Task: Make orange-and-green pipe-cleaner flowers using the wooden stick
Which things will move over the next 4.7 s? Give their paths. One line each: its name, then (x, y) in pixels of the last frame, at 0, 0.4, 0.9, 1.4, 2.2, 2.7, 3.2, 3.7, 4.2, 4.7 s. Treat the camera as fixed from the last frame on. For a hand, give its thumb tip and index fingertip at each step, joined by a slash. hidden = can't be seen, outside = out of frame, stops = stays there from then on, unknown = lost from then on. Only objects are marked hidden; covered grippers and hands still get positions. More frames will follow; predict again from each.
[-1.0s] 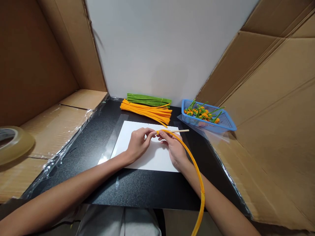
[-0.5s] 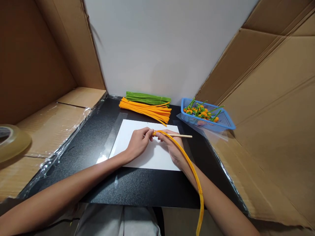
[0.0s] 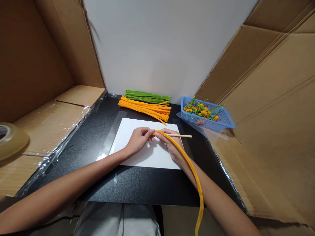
wooden stick: (174, 135) (174, 135) (172, 132) (173, 132) (166, 129) (165, 128) (165, 127) (170, 143) (159, 140) (162, 129)
orange pipe cleaner: (196, 176) (193, 177) (195, 176) (194, 175) (187, 174) (184, 179) (185, 180) (192, 180) (190, 175) (185, 176)
left hand: (155, 129)/(154, 139) (157, 129)/(155, 140) (157, 130)/(156, 134) (158, 130)/(158, 138) (155, 127)/(154, 133) (155, 129)/(154, 132) (154, 127)/(152, 135) (157, 134)/(152, 140) (151, 137)/(154, 138) (151, 131)/(152, 132)
right hand: (155, 134)/(155, 134) (155, 135)/(155, 134) (158, 131)/(158, 133) (158, 132)/(159, 134) (160, 133)/(158, 132) (155, 133)/(153, 133) (155, 134)/(151, 134) (155, 140)/(156, 141) (156, 137)/(157, 139) (156, 131)/(155, 132)

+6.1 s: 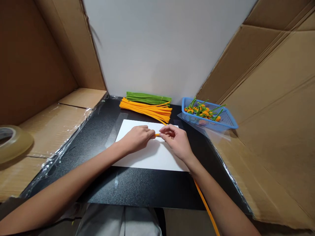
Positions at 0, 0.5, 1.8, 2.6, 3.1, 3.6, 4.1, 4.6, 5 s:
wooden stick: (162, 134) (166, 128) (162, 136) (168, 129) (163, 153) (159, 131) (167, 130) (160, 147) (160, 131)
orange pipe cleaner: (196, 184) (155, 130) (157, 136) (185, 175) (191, 175) (189, 176) (181, 169) (189, 170) (155, 132)
left hand: (151, 136)/(152, 138) (150, 131)/(149, 133) (148, 136)/(148, 138) (154, 130)/(151, 138) (150, 142)/(146, 147) (147, 133)/(147, 134) (154, 129)/(150, 138) (147, 139)/(146, 143) (147, 133)/(147, 135)
right hand: (159, 134)/(159, 133) (160, 134)/(157, 134) (160, 133)/(159, 136) (158, 135)/(158, 136) (153, 144)/(157, 147) (157, 132)/(156, 133) (156, 135)/(155, 137) (156, 141)/(155, 144) (160, 132)/(156, 132)

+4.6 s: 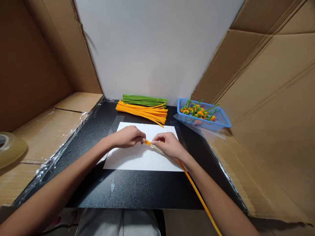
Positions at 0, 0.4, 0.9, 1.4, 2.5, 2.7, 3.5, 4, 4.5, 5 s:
wooden stick: (156, 148) (156, 132) (161, 126) (157, 151) (159, 142) (155, 153) (156, 131) (157, 127) (161, 133) (156, 150)
orange pipe cleaner: (185, 169) (151, 133) (176, 164) (181, 165) (178, 162) (179, 164) (176, 168) (168, 155) (171, 153) (182, 160)
left hand: (143, 140)/(142, 145) (143, 135)/(144, 136) (148, 127)/(146, 136) (145, 141)/(142, 146) (146, 137)/(140, 144) (144, 144)/(138, 149) (140, 135)/(141, 135) (145, 129)/(143, 136) (148, 133)/(141, 140) (143, 140)/(137, 145)
right hand: (152, 143)/(151, 145) (155, 134)/(152, 133) (154, 133)/(152, 133) (152, 141)/(153, 144) (151, 142)/(151, 145) (149, 149)/(149, 151) (155, 135)/(153, 132) (152, 134)/(157, 131) (155, 135)/(154, 133) (152, 143)/(155, 145)

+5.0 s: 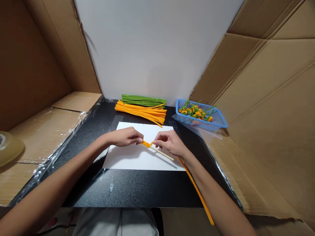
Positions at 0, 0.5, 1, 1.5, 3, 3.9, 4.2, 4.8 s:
wooden stick: (156, 149) (156, 129) (160, 125) (155, 147) (155, 139) (158, 139) (157, 147) (156, 126)
orange pipe cleaner: (180, 159) (153, 130) (167, 144) (149, 144) (152, 138) (151, 138) (152, 144) (153, 127)
left hand: (143, 140)/(136, 145) (145, 132)/(143, 134) (148, 127)/(143, 137) (142, 140)/(138, 145) (141, 136)/(141, 138) (146, 136)/(137, 142) (140, 140)/(140, 143) (143, 129)/(141, 133)
right hand: (151, 142)/(154, 145) (158, 130)/(158, 133) (156, 131)/(155, 130) (154, 143)/(153, 145) (158, 137)/(155, 138) (157, 140)/(156, 140) (157, 142)/(156, 140) (156, 135)/(159, 133)

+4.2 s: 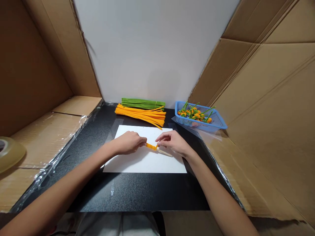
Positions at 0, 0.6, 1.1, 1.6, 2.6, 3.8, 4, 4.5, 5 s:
wooden stick: (157, 149) (156, 129) (157, 146) (156, 135) (156, 151) (158, 143) (158, 143) (156, 130) (162, 133)
orange pipe cleaner: (152, 147) (153, 130) (153, 145) (152, 135) (151, 148) (153, 142) (153, 142) (151, 130) (156, 133)
left hand: (140, 143)/(140, 146) (143, 131)/(142, 136) (143, 142)/(140, 146) (141, 139)/(141, 138) (142, 144)/(137, 148) (144, 138)/(136, 142) (143, 139)/(137, 143) (140, 132)/(139, 134) (148, 132)/(141, 140)
right hand: (157, 144)/(156, 143) (156, 138)/(159, 135) (160, 143)/(159, 145) (160, 137)/(157, 138) (158, 147)/(158, 149) (160, 142)/(160, 141) (160, 142)/(160, 143) (161, 134)/(160, 132) (160, 137)/(158, 138)

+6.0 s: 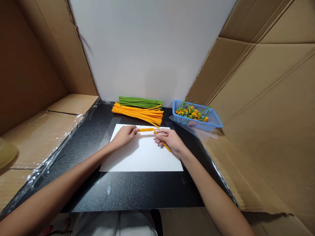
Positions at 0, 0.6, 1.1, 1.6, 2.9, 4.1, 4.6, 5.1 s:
wooden stick: (152, 130) (152, 141) (153, 145) (153, 134) (155, 144) (154, 141) (153, 137) (150, 127)
orange pipe cleaner: (147, 130) (148, 140) (149, 143) (150, 134) (151, 143) (150, 140) (149, 136) (148, 127)
left hand: (138, 129)/(135, 136) (139, 138)/(131, 143) (141, 141)/(133, 145) (139, 133)/(137, 135) (138, 138)/(138, 143) (141, 137)/(133, 143) (136, 136)/(136, 138) (137, 128)/(135, 135)
right hand: (155, 136)/(154, 134) (156, 143)/(157, 143) (157, 144)/(155, 144) (159, 135)/(158, 137) (159, 143)/(159, 141) (159, 140)/(159, 139) (161, 136)/(158, 138) (158, 132)/(156, 132)

